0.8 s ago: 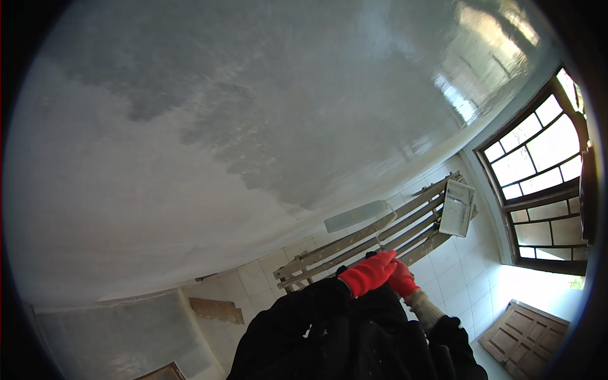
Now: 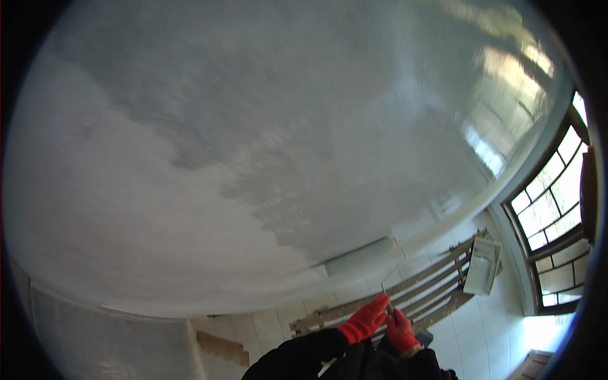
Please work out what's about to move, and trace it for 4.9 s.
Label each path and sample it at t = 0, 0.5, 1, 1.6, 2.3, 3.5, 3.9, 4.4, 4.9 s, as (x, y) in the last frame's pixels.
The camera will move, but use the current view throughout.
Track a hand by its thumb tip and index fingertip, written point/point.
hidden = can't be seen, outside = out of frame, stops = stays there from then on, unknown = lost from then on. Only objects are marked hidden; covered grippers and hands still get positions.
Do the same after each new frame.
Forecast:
paint roller: (362, 258) (374, 132) outside hidden (209, 291) (427, 276) (487, 308) (471, 304) (459, 252)
left hand: (385, 314)/(387, 298) (428, 285)/(446, 255) unknown
right hand: (389, 317)/(391, 308) (434, 291)/(444, 257) unknown

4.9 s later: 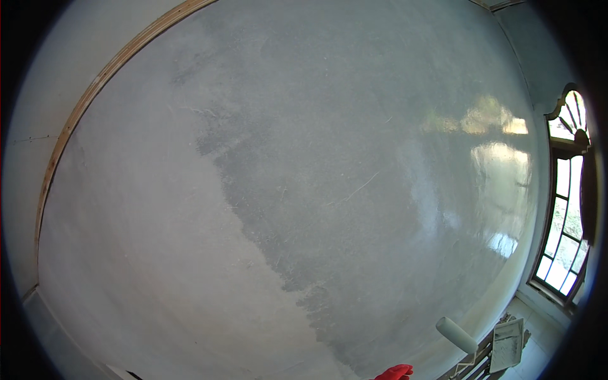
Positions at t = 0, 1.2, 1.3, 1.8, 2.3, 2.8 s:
paint roller: (457, 335) (472, 371) (482, 367) (495, 351) (515, 353) hidden
left hand: (406, 366)/(411, 367) outside outside outside outside outside

